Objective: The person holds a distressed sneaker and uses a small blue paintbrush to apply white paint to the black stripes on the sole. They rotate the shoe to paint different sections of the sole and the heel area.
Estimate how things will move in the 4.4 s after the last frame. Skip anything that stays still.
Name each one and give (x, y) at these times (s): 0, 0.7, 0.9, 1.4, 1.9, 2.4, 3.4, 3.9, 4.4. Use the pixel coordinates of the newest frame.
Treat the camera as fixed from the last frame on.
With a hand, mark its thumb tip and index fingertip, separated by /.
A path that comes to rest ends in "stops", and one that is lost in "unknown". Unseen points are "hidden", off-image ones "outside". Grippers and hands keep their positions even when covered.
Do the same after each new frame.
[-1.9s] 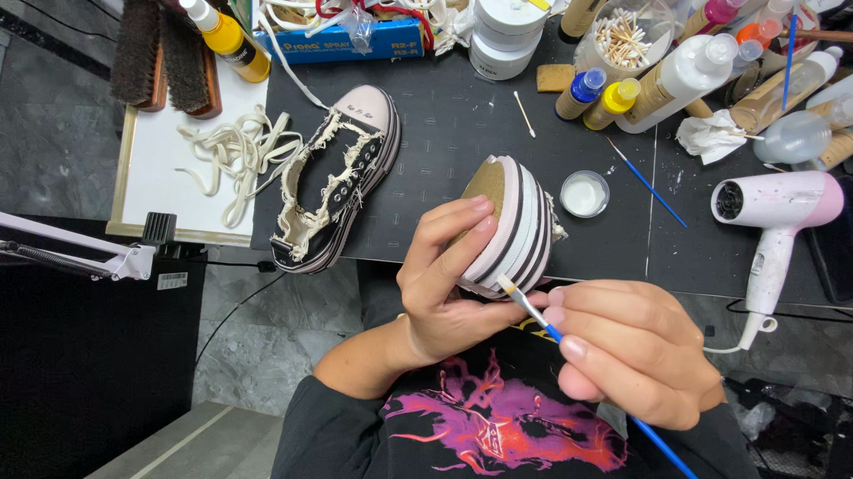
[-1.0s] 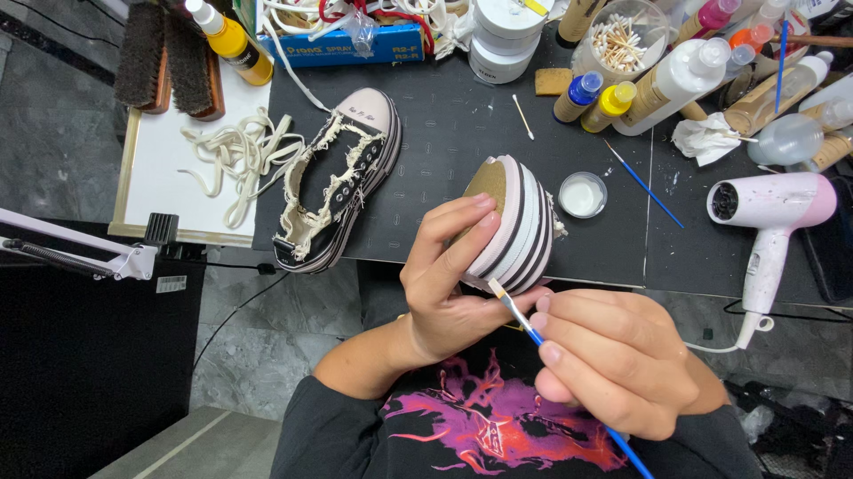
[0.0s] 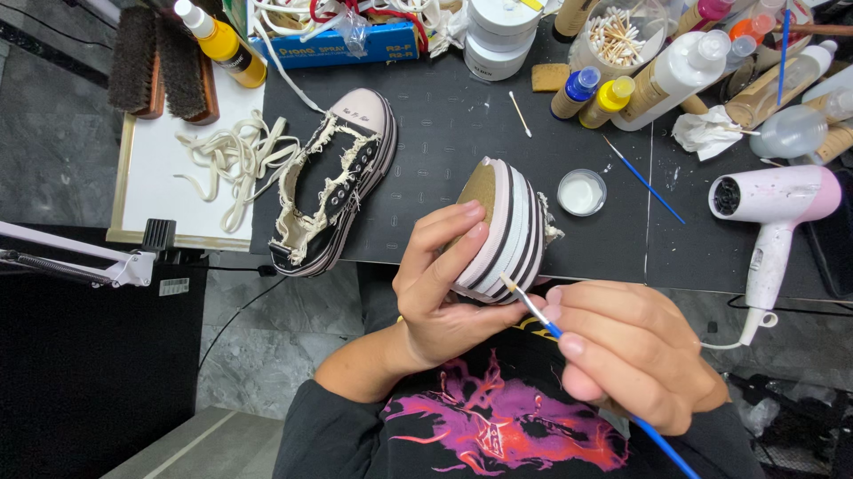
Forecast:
blue flat-tipped paintbrush: (604, 382) (684, 355) (666, 380) (637, 382) (634, 382) (694, 354) (572, 386) (576, 386) (716, 332)
left hand: (541, 301)/(486, 227) (544, 313)/(490, 240) (544, 312)/(490, 241) (545, 311)/(490, 243) (545, 311)/(494, 241) (547, 317)/(493, 244) (545, 299)/(491, 226) (549, 299)/(488, 220) (539, 286)/(501, 186)
right hand: (563, 372)/(580, 326) (611, 316)/(619, 279) (594, 357)/(603, 309) (580, 369)/(590, 319) (580, 380)/(587, 324) (590, 306)/(606, 270) (530, 403)/(550, 342) (527, 396)/(549, 344) (706, 354)/(716, 295)

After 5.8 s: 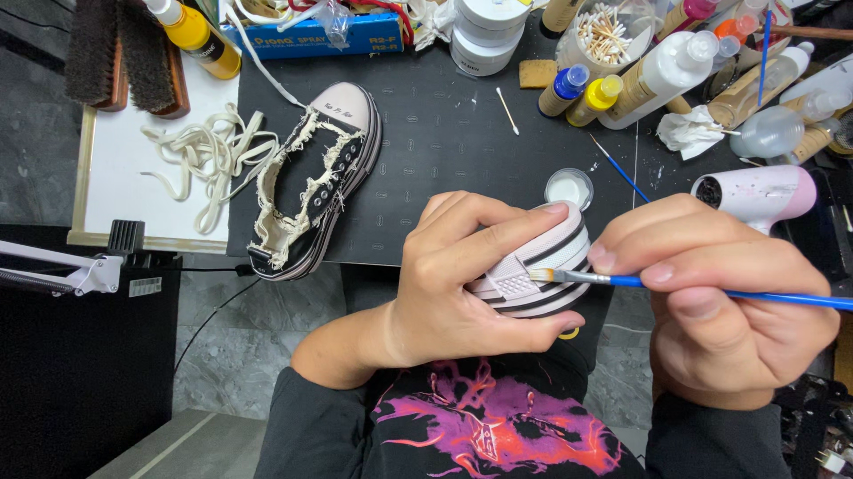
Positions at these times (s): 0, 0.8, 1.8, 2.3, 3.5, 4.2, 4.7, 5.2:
black distressed sneaker with striped sole: (533, 261) (539, 263) (474, 251) (474, 252) (512, 264) (513, 263) (517, 264) (520, 265)
blue flat-tipped paintbrush: (706, 289) (733, 285) (611, 178) (667, 173) (674, 305) (674, 299) (704, 278) (721, 254)
left hand: (568, 321)/(558, 209) (567, 321)/(560, 213) (476, 298)/(444, 205) (482, 298)/(446, 201) (540, 326)/(513, 251) stops
right hand: (693, 282)/(667, 273) (703, 283)/(679, 274) (583, 175)/(586, 178) (633, 166)/(626, 173) (650, 308)/(619, 289) (658, 303)/(626, 289) (703, 276)/(663, 271) (696, 250)/(658, 254)

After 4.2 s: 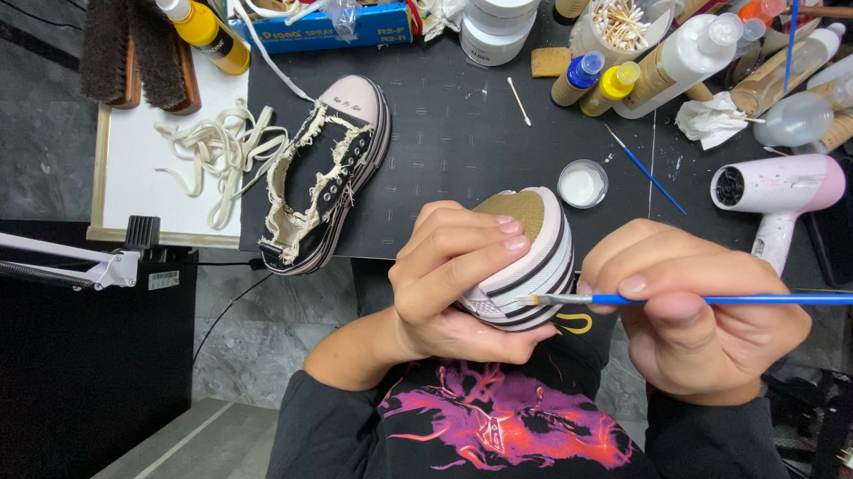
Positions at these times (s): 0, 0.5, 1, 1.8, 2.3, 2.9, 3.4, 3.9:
black distressed sneaker with striped sole: (522, 258) (527, 259) (530, 261) (505, 324) (515, 340) (524, 346) stops
blue flat-tipped paintbrush: (693, 299) (726, 277) (746, 251) (746, 285) (689, 308) (666, 320) (655, 320) (663, 326)
left hand: (549, 323)/(520, 246) (552, 323)/(520, 246) (551, 325)/(525, 247) (460, 318)/(525, 260) (504, 359)/(540, 291) (544, 384)/(550, 301) stops
right hand: (676, 304)/(641, 287) (726, 276)/(682, 268) (719, 247)/(677, 250) (713, 304)/(674, 268) (661, 319)/(640, 287) (655, 332)/(636, 307) (640, 321)/(626, 303) (655, 328)/(640, 313)

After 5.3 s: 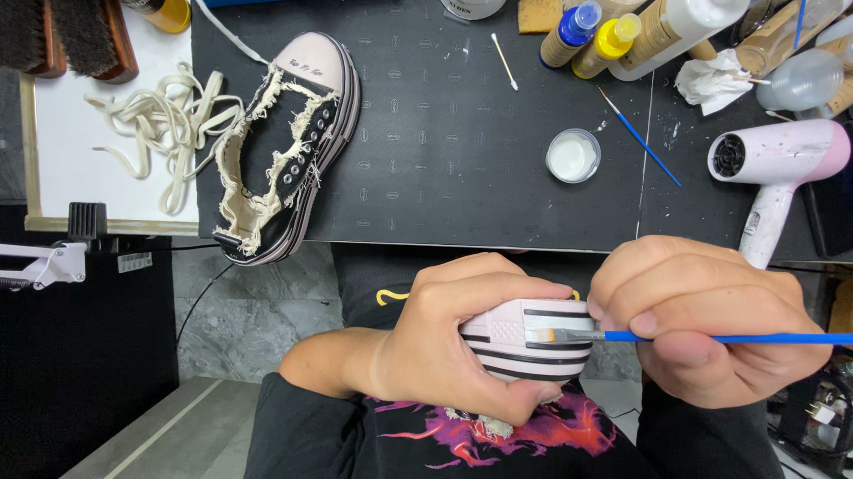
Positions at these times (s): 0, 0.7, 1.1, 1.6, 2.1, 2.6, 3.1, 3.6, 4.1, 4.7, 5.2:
black distressed sneaker with striped sole: (525, 346) (525, 345) (521, 342) (519, 343) (514, 344) (514, 343) (515, 345) (513, 345) (499, 340) (480, 325) (471, 320)
blue flat-tipped paintbrush: (700, 338) (716, 330) (708, 324) (720, 331) (727, 336) (726, 338) (728, 344) (727, 341) (719, 320) (703, 303) (686, 305)
left hand: (547, 384)/(553, 300) (545, 382)/(555, 299) (542, 386)/(552, 296) (537, 387)/(546, 298) (520, 383)/(536, 293) (516, 381)/(538, 289) (513, 384)/(536, 290) (505, 384)/(530, 290) (484, 376)/(507, 284) (452, 351)/(473, 267) (436, 341)/(461, 262)
right hand: (682, 351)/(656, 318) (708, 333)/(672, 310) (680, 327)/(654, 311) (702, 335)/(670, 317) (708, 343)/(676, 321) (713, 354)/(668, 315) (711, 359)/(664, 319) (704, 355)/(656, 318) (688, 329)/(653, 308) (671, 309)/(634, 288) (640, 305)/(611, 289)

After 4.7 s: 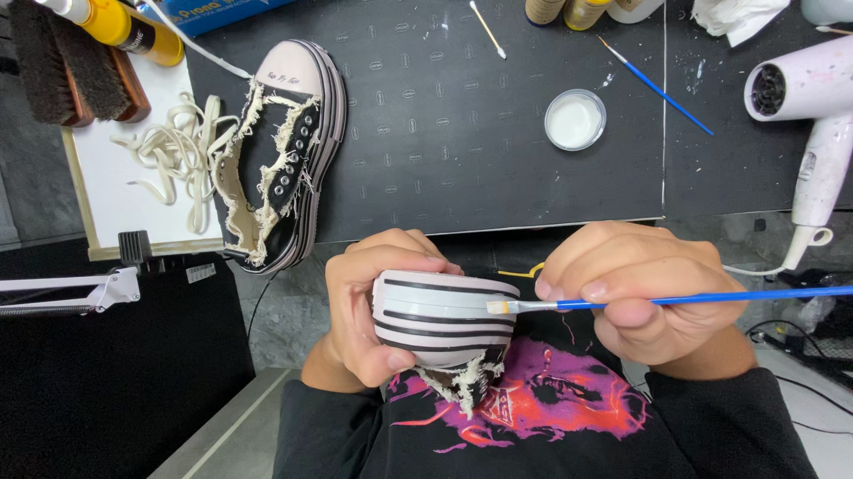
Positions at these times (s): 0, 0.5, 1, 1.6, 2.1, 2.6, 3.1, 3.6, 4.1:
black distressed sneaker with striped sole: (446, 327) (439, 322) (440, 323) (451, 333) (433, 297) (427, 289) (426, 283) (430, 276) (435, 276)
blue flat-tipped paintbrush: (670, 299) (659, 299) (660, 285) (698, 389) (640, 420) (642, 419) (627, 426) (644, 424) (657, 428)
left hand: (412, 358)/(442, 265) (397, 348)/(431, 260) (410, 348)/(437, 256) (482, 397)/(445, 315) (494, 341)/(431, 283) (505, 340)/(429, 278) (506, 335)/(422, 274) (512, 335)/(423, 271) (517, 338)/(426, 270)
right hand: (628, 310)/(598, 282) (602, 303)/(579, 283) (640, 296)/(607, 270) (731, 436)/(682, 338) (597, 426)/(610, 357) (599, 413)/(618, 366) (568, 393)/(591, 362) (566, 357)/(588, 356) (580, 351)/(612, 372)

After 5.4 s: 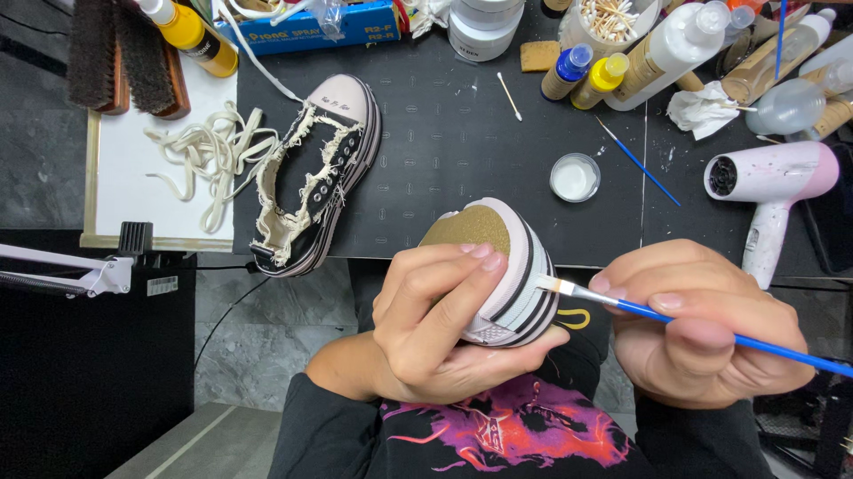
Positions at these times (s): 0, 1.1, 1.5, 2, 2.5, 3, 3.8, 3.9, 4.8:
black distressed sneaker with striped sole: (498, 271) (507, 272) (503, 278) (511, 270) (507, 269) (508, 272) (515, 265) stops
blue flat-tipped paintbrush: (700, 329) (705, 351) (728, 292) (713, 310) (717, 276) (718, 292) (659, 406) (645, 403) (655, 408)
left hand: (559, 330)/(499, 261) (565, 328)/(508, 261) (547, 342)/(502, 270) (548, 330)/(511, 263) (539, 328)/(501, 259) (541, 333)/(500, 264) (551, 329)/(508, 261) (557, 329)/(512, 260) (566, 323)/(520, 261)
right hand: (722, 331)/(700, 282) (651, 341)/(647, 305) (738, 304)/(695, 272) (697, 309)/(648, 285) (703, 270)/(657, 261) (689, 284)/(649, 273) (627, 410)/(640, 361) (635, 431)/(642, 366) (628, 431)/(656, 375)

